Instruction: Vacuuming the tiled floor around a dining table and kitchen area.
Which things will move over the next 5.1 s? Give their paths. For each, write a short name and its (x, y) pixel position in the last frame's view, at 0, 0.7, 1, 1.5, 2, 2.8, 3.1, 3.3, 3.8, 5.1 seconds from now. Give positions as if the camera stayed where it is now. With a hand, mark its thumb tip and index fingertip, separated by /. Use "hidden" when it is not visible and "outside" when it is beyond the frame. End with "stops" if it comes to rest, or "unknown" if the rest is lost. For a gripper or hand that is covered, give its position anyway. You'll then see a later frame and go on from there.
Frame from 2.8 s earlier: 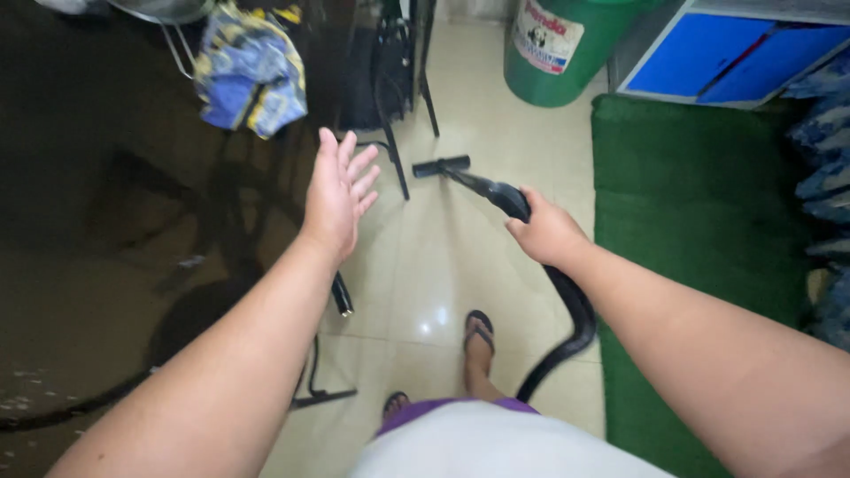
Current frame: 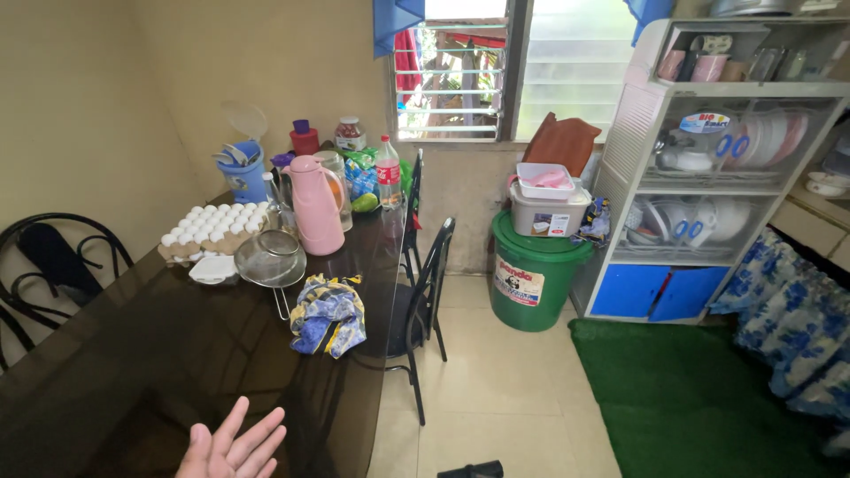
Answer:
black vacuum wand with hose: hidden hidden outside outside outside (412, 413) (413, 394) (418, 401) (413, 425) (372, 473)
left hand: (189, 424)/(248, 404) (198, 448)/(248, 431) outside/(227, 462) outside outside (274, 435)/(296, 434) (294, 405)/(312, 407) (287, 406)/(305, 409) (291, 392)/(311, 395) (238, 470)/(264, 463)

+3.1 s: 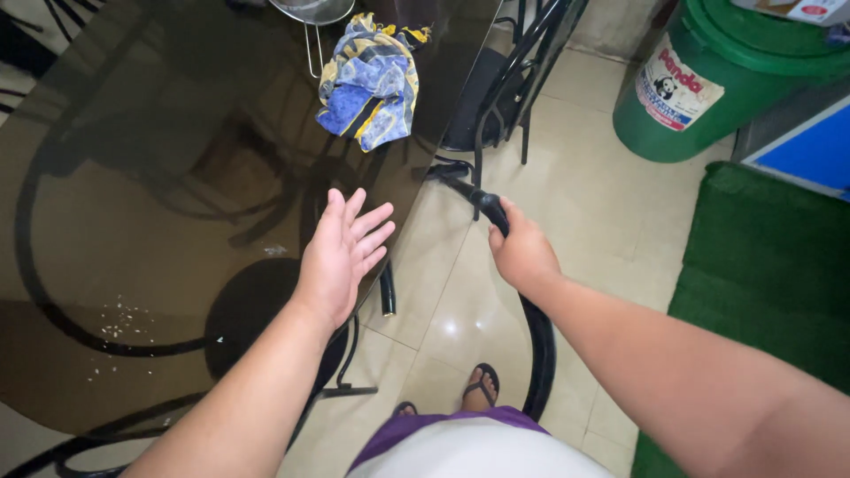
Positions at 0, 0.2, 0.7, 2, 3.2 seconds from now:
black vacuum wand with hose: (489, 206) (492, 214) (477, 239) (418, 274) (652, 404)
left hand: (329, 194)/(361, 193) (323, 190)/(354, 190) (327, 176)/(362, 178) (257, 251)/(301, 237) (402, 243)/(436, 242)
right hand: (493, 232)/(505, 204) (497, 234)/(507, 210) (487, 265)/(489, 231) (422, 298)/(426, 276) (669, 444)/(704, 461)

